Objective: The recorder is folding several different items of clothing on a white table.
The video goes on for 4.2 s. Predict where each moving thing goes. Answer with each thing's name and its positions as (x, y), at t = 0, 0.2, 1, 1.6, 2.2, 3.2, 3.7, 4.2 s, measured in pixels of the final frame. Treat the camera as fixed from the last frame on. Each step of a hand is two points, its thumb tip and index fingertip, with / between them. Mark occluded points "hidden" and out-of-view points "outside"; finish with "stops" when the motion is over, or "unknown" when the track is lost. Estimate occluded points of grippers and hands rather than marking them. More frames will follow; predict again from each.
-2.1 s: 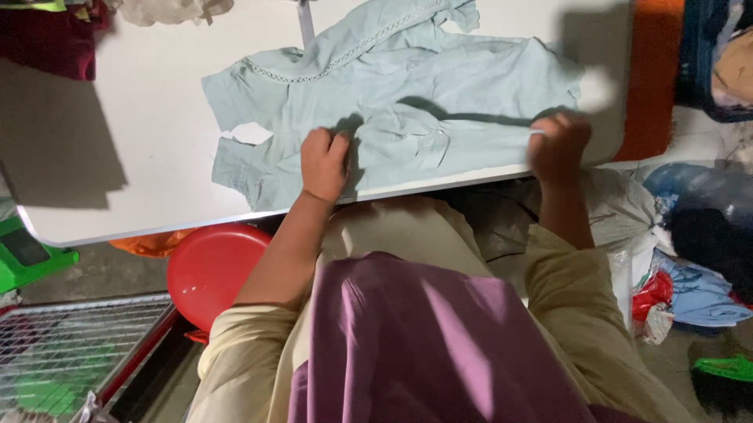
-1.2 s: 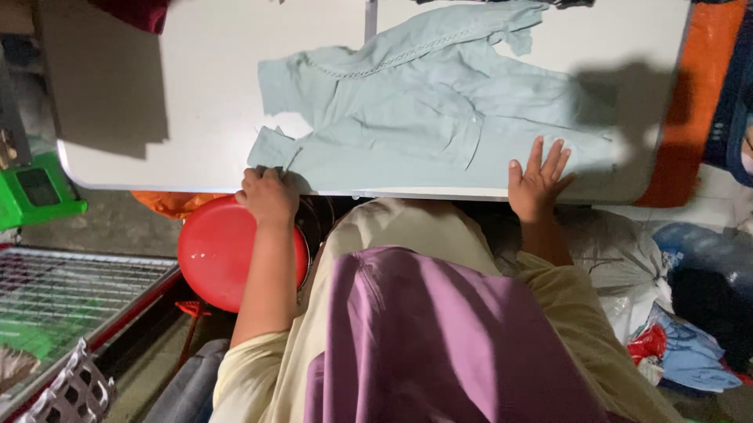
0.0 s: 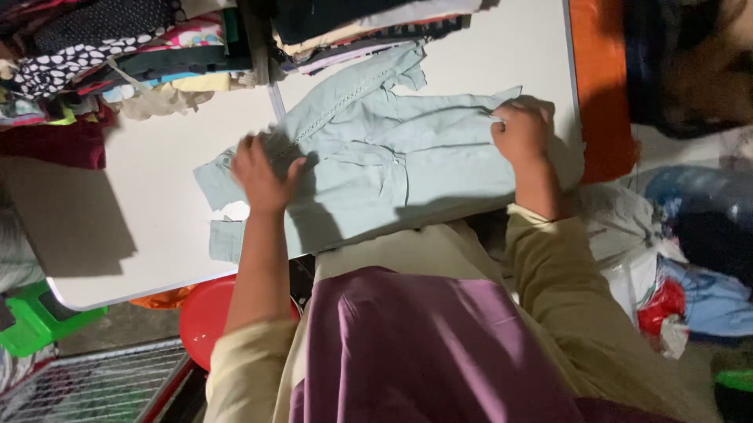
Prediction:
pale mint long-sleeved blouse: (382, 165) (388, 165) (393, 154) (382, 165) (371, 157) (377, 157) (391, 159) (385, 183)
left hand: (300, 162)/(258, 137) (307, 134)/(293, 112) (280, 114)/(268, 109) (318, 196)/(290, 177) (421, 231)/(436, 201) (295, 112)/(289, 93) (351, 86)/(351, 69) (306, 205)/(304, 204)
right hand: (495, 119)/(498, 102) (521, 107)/(512, 105) (526, 82)/(536, 91) (517, 160)/(522, 160) (530, 58)/(543, 44) (487, 62)/(485, 48) (496, 97)/(492, 89) (485, 111)/(493, 92)

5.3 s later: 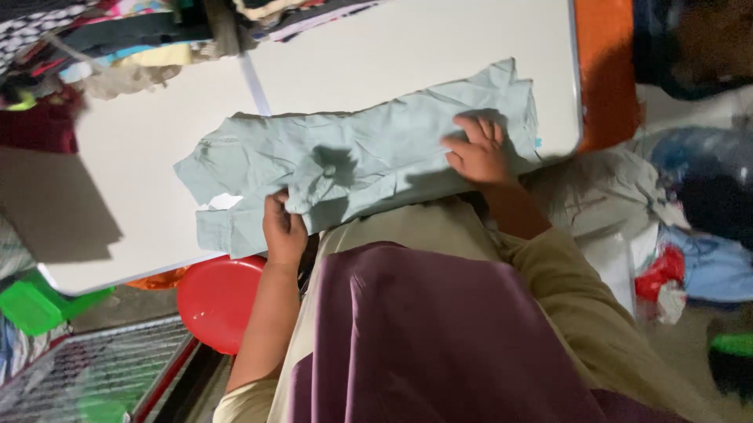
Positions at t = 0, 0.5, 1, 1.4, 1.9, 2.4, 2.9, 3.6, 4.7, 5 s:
pale mint long-sleeved blouse: (371, 159) (348, 136) (336, 137) (343, 143) (330, 162) (329, 166) (333, 157) (326, 156) (346, 142) (346, 143)
left hand: (294, 203)/(290, 197) (238, 65)/(205, 31) (248, 124)/(201, 90) (284, 117)/(279, 84) (214, 180)/(222, 159) (226, 167)/(216, 180) (204, 163)/(191, 162) (221, 163)/(208, 153) (221, 160)/(218, 153) (263, 149)/(246, 140)
right hand: (450, 155)/(447, 137) (462, 20)/(463, 12) (460, 47)/(462, 21) (464, 42)/(462, 25) (482, 88)/(479, 81) (438, 139)/(432, 123) (419, 131)/(429, 99) (366, 183)/(366, 172) (390, 174)/(405, 162) (368, 124)/(390, 109)

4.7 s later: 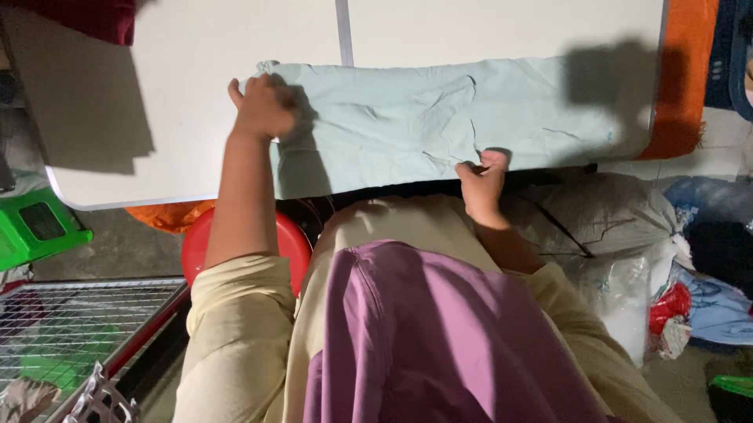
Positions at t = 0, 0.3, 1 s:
left hand: (300, 109)/(296, 102) (345, 108)/(330, 95) (374, 114)/(366, 86)
right hand: (461, 163)/(479, 154) (455, 107)/(483, 96) (410, 124)/(423, 89)

